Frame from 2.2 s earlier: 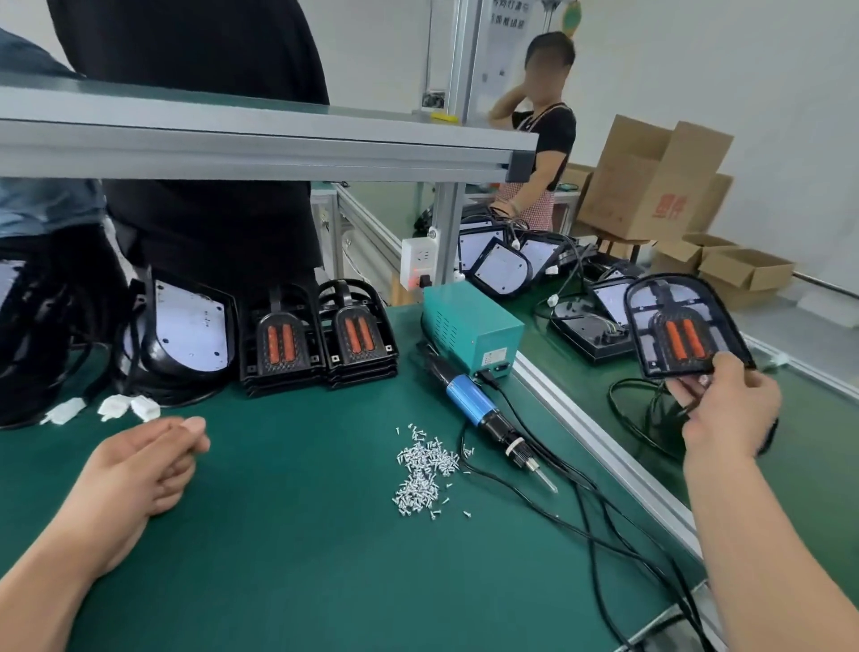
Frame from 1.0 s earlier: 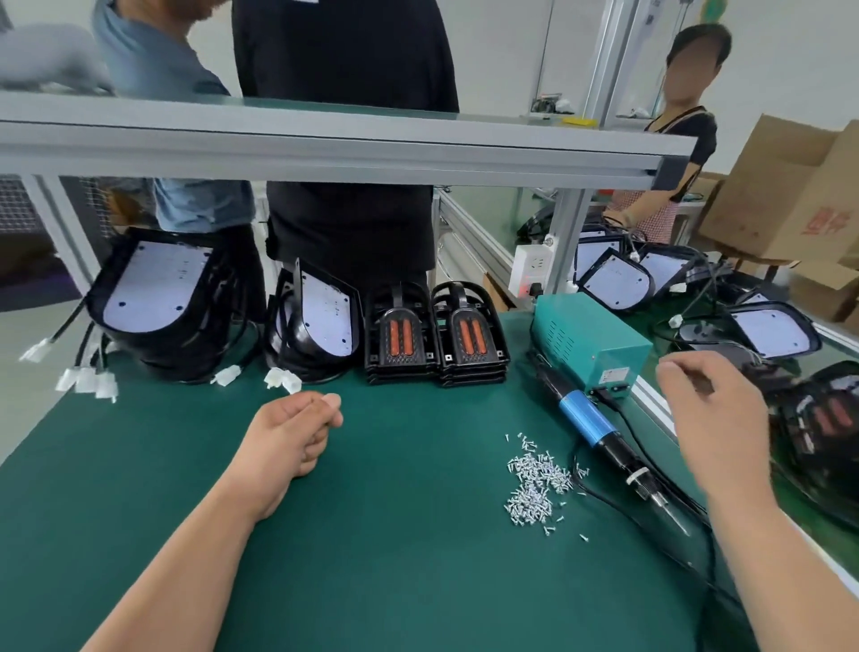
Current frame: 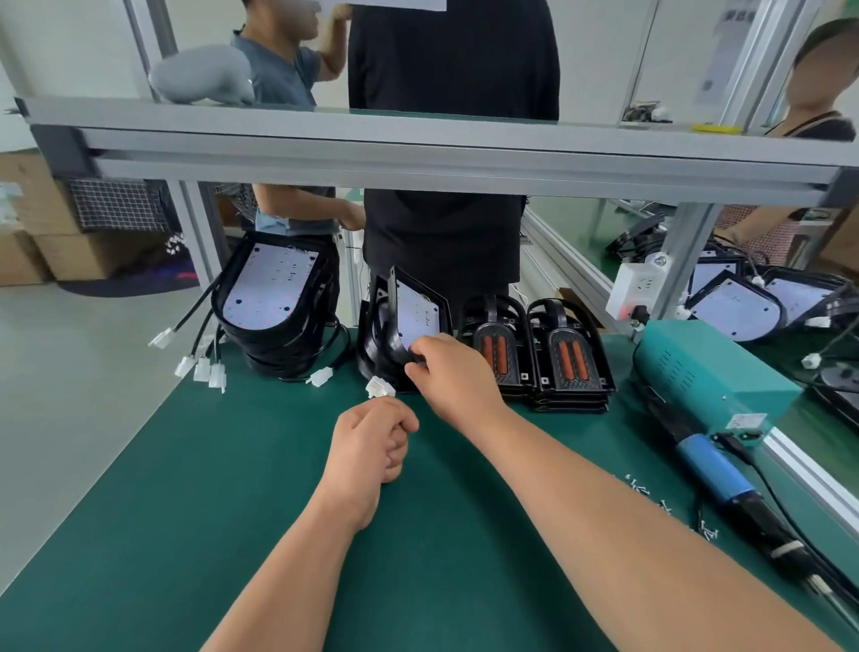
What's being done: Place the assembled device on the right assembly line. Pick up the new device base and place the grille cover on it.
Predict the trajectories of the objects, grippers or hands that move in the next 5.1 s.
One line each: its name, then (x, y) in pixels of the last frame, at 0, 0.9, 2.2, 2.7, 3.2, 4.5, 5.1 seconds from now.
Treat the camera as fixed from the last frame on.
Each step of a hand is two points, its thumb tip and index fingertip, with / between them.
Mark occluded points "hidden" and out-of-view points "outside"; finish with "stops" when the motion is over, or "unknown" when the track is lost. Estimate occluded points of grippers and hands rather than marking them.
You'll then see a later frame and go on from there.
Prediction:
black lamp base with white LED board: (416, 313) (482, 432) (480, 568) (487, 580) (493, 586) (488, 630) (458, 613)
black grille cover with orange strips: (570, 355) (570, 355) (570, 355) (570, 355) (563, 347) (499, 538) (503, 559)
left hand: (405, 427)/(406, 430) (412, 387)/(438, 402) (398, 400)/(406, 417) (458, 458)/(436, 477) (483, 497)/(489, 491) (418, 482)/(419, 492) (433, 466)/(435, 469)
right hand: (415, 363)/(420, 359) (425, 502)/(447, 500) (506, 487)/(510, 496) (564, 391)/(561, 394) (548, 370)/(579, 351) (557, 579)/(500, 519) (575, 580)/(500, 541)

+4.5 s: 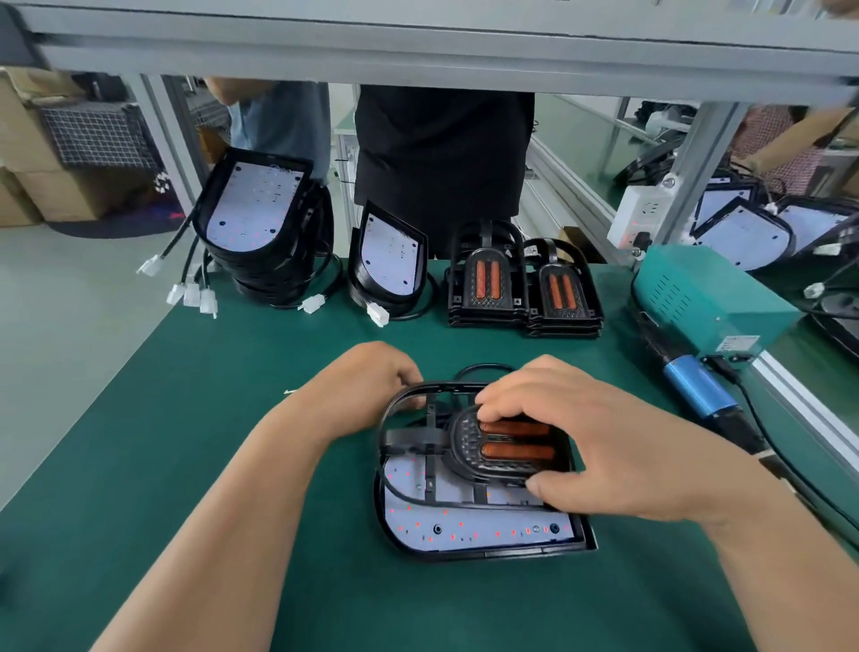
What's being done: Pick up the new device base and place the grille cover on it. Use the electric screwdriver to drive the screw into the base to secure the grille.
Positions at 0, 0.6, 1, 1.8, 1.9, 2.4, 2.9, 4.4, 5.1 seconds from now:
black lamp base with white LED board: (470, 522) (442, 506) (440, 504) (452, 503) stops
black grille cover with orange strips: (483, 444) (488, 463) stops
blue and black electric screwdriver: (698, 386) (698, 386) (698, 386) (698, 386) (696, 384) (691, 376) (697, 368) (621, 323) (608, 324)
left hand: (409, 399)/(410, 408) (424, 385)/(426, 388) (469, 399)/(462, 413) (475, 372)/(462, 409) (457, 358)/(457, 394) (421, 358)/(437, 336) (417, 336)/(424, 335) (449, 364)/(462, 371) (461, 385)/(473, 380)
right hand: (536, 477)/(483, 424) (553, 479)/(484, 445) (547, 483)/(485, 451) (553, 417)/(533, 389) (592, 365)/(589, 358) (665, 379)/(704, 372) (691, 377)/(723, 390) (607, 290)/(609, 302) (595, 293)/(600, 302)

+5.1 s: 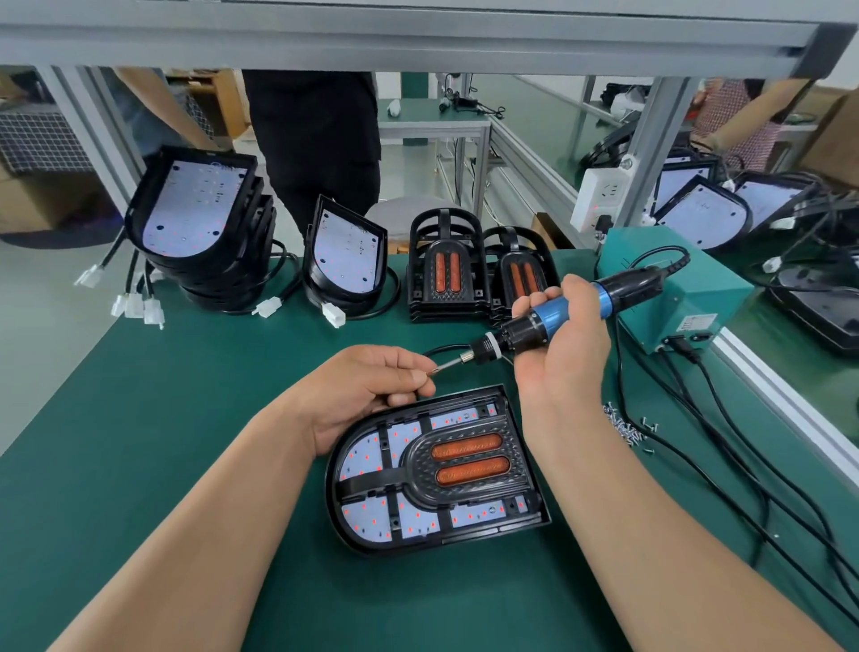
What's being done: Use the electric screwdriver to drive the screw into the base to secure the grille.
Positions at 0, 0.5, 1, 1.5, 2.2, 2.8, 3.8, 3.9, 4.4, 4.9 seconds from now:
blue and black electric screwdriver: (564, 312) (561, 310) (559, 307) (559, 309) (605, 307) (610, 289) (594, 287) (594, 286) (566, 291) (553, 285)
left hand: (420, 384)/(433, 378) (423, 383)/(438, 375) (422, 385)/(435, 374) (423, 385)/(436, 376) (445, 395)/(448, 399) (447, 399)/(453, 406) (452, 407)/(457, 400) (452, 405)/(457, 400) (446, 415)/(445, 412) (446, 414)/(445, 413)
right hand: (551, 281)/(557, 289) (549, 279)/(553, 286) (545, 276)/(551, 283) (550, 274)/(552, 287) (607, 268)/(602, 281) (600, 252)/(601, 241) (567, 266)/(566, 236) (566, 265)/(564, 237) (534, 266)/(537, 242) (518, 270)/(533, 261)

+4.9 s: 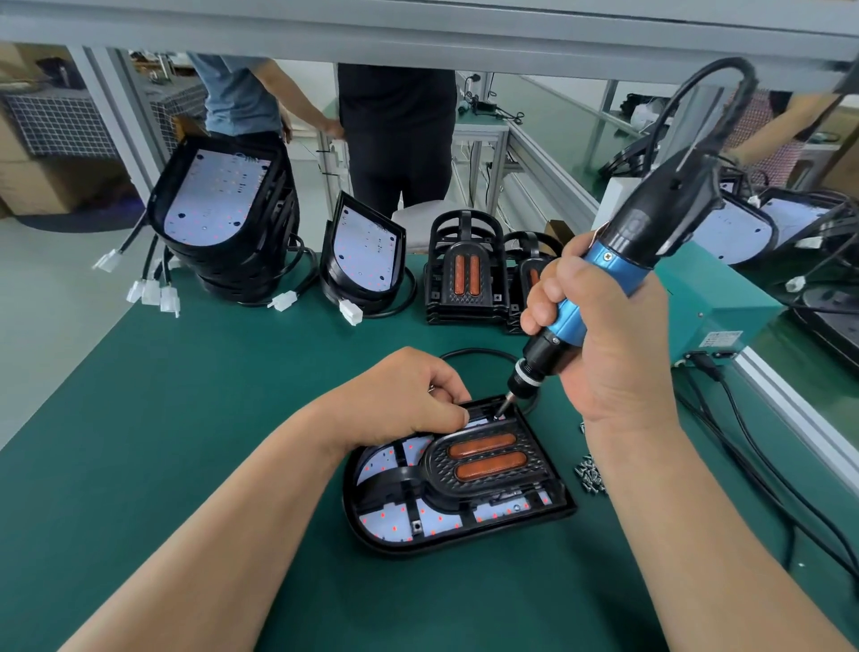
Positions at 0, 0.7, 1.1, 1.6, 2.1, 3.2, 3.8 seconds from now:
black lamp base with white LED board: (436, 516) (427, 529) stops
blue and black electric screwdriver: (592, 293) (649, 309) (618, 325) (620, 323) (608, 326) (588, 318) (595, 326)
left hand: (463, 419)/(461, 417) (473, 403)/(468, 411) (434, 373)/(445, 374) (447, 389)/(467, 388) (452, 396)/(474, 394) (443, 393)/(464, 386) (430, 373)/(448, 388)
right hand: (550, 276)/(567, 267) (640, 264)/(640, 253) (613, 282)/(614, 283) (618, 276)/(618, 290) (606, 281)/(606, 292) (578, 280)/(580, 294) (589, 290)/(587, 299)

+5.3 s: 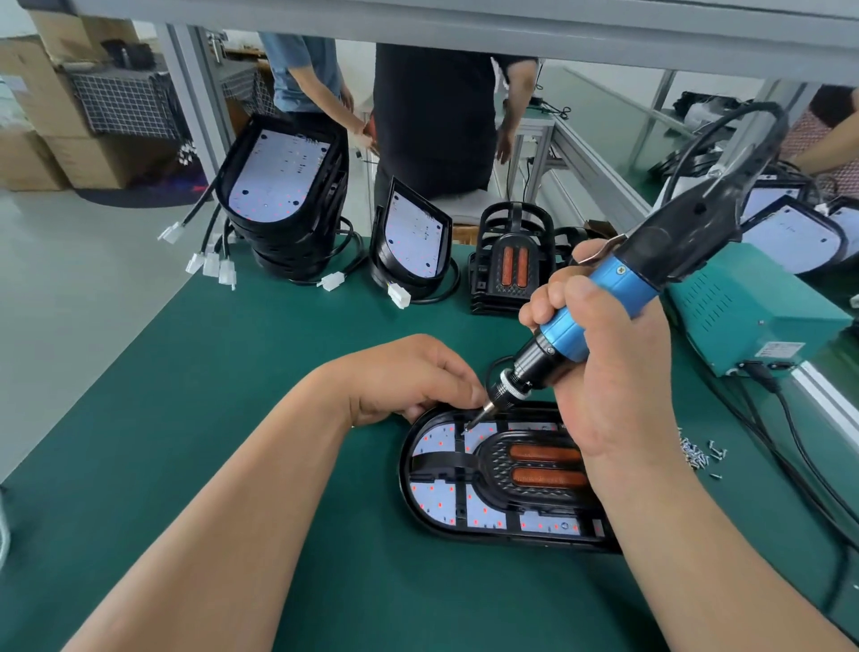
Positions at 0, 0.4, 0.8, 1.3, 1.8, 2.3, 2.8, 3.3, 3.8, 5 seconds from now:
blue and black electric screwdriver: (597, 304) (583, 315) (577, 314) (654, 305) (659, 311) (660, 314) (660, 317) (651, 319) (651, 320) (644, 319)
left hand: (477, 402)/(481, 412) (476, 405)/(483, 413) (479, 407)/(483, 414) (479, 402)/(480, 416) (465, 356)/(483, 358) (477, 360)/(499, 365) (480, 375)/(499, 372) (482, 376)/(500, 371) (481, 375)/(500, 371) (477, 359)/(496, 357)
right hand: (559, 287)/(575, 263) (543, 299)/(550, 273) (527, 319)/(542, 285) (632, 266)/(645, 238) (647, 274)/(663, 259) (650, 277)/(666, 267) (650, 278)/(666, 274) (643, 280)/(654, 276) (643, 281)/(654, 277) (651, 278)/(644, 287)

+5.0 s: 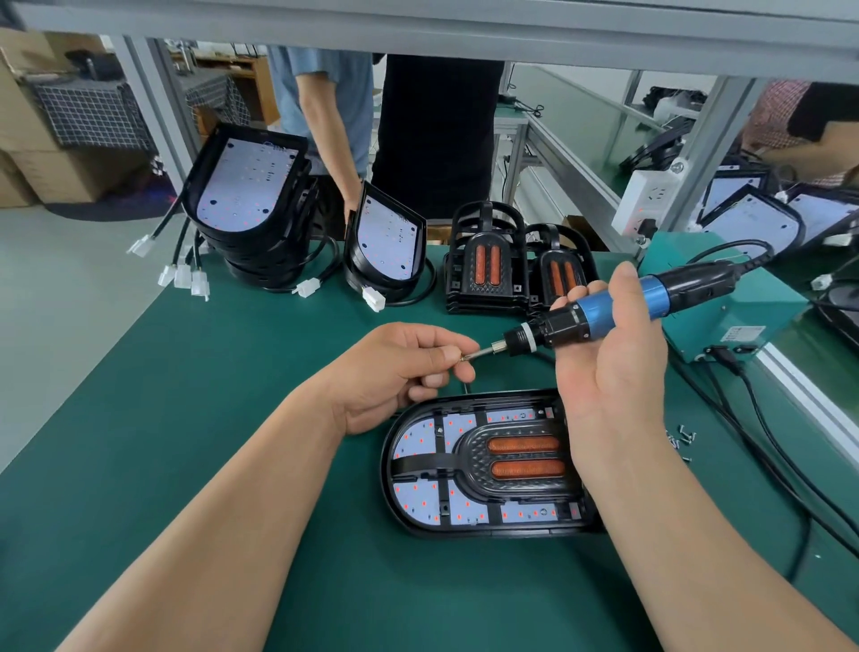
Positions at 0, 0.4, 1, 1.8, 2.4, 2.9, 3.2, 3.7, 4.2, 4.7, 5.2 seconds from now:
black lamp base with white LED board: (466, 505) (466, 505) (465, 482) (464, 471) (465, 473) (466, 481) stops
blue and black electric screwdriver: (609, 311) (625, 302) (593, 304) (557, 317) (545, 324) (537, 333) (546, 330) (627, 306) (638, 311) (628, 311) (629, 310)
left hand: (451, 358)/(470, 355) (444, 366)/(463, 381) (446, 400)/(445, 401) (441, 391)/(440, 391) (442, 393)/(443, 393) (443, 393)/(445, 395) (445, 392)/(444, 393) (416, 357)/(441, 344) (429, 336)/(441, 339) (448, 344)/(463, 344) (453, 337)/(454, 344)
right hand: (613, 270)/(608, 279) (616, 263)/(616, 269) (571, 272)/(572, 254) (525, 302)/(520, 274) (507, 312)/(500, 280) (489, 341)/(495, 312) (509, 314)/(498, 282) (616, 266)/(620, 257) (628, 271)/(635, 272) (616, 272)/(625, 273) (620, 268)/(626, 271)

